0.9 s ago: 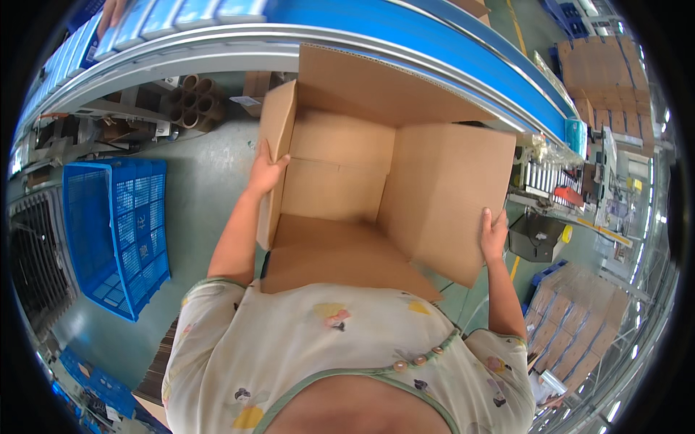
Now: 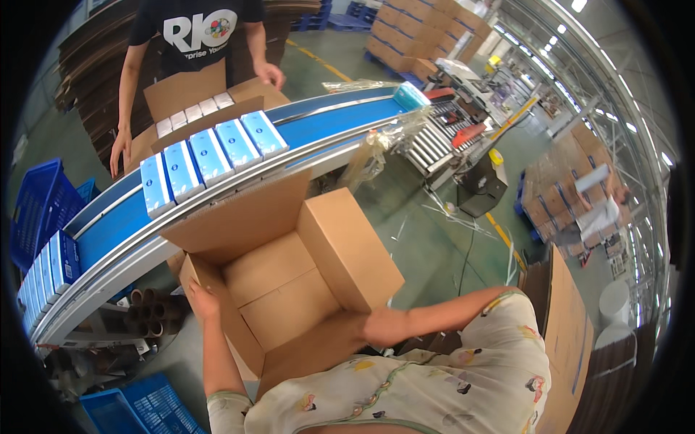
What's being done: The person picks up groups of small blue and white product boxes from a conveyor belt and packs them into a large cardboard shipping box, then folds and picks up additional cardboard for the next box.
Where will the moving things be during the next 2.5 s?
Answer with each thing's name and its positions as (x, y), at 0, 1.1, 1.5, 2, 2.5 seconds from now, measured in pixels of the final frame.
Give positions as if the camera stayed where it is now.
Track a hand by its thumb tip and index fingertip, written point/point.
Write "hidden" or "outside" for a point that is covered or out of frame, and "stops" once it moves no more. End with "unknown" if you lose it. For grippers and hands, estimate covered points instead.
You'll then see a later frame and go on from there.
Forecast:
large open cardboard box: (280, 284) (247, 286) (214, 291) stops
group of five blue and white product boxes: (211, 157) (211, 157) (222, 153) (190, 152) (316, 319)
left hand: (208, 286)/(190, 275) (268, 372)/(265, 364) (174, 176)/(137, 166) (167, 193)/(96, 170) (284, 326)/(273, 327)
right hand: (373, 343)/(356, 338) (317, 362)/(310, 348) (273, 139)/(286, 111) (294, 129)/(307, 86) (332, 307)/(333, 299)

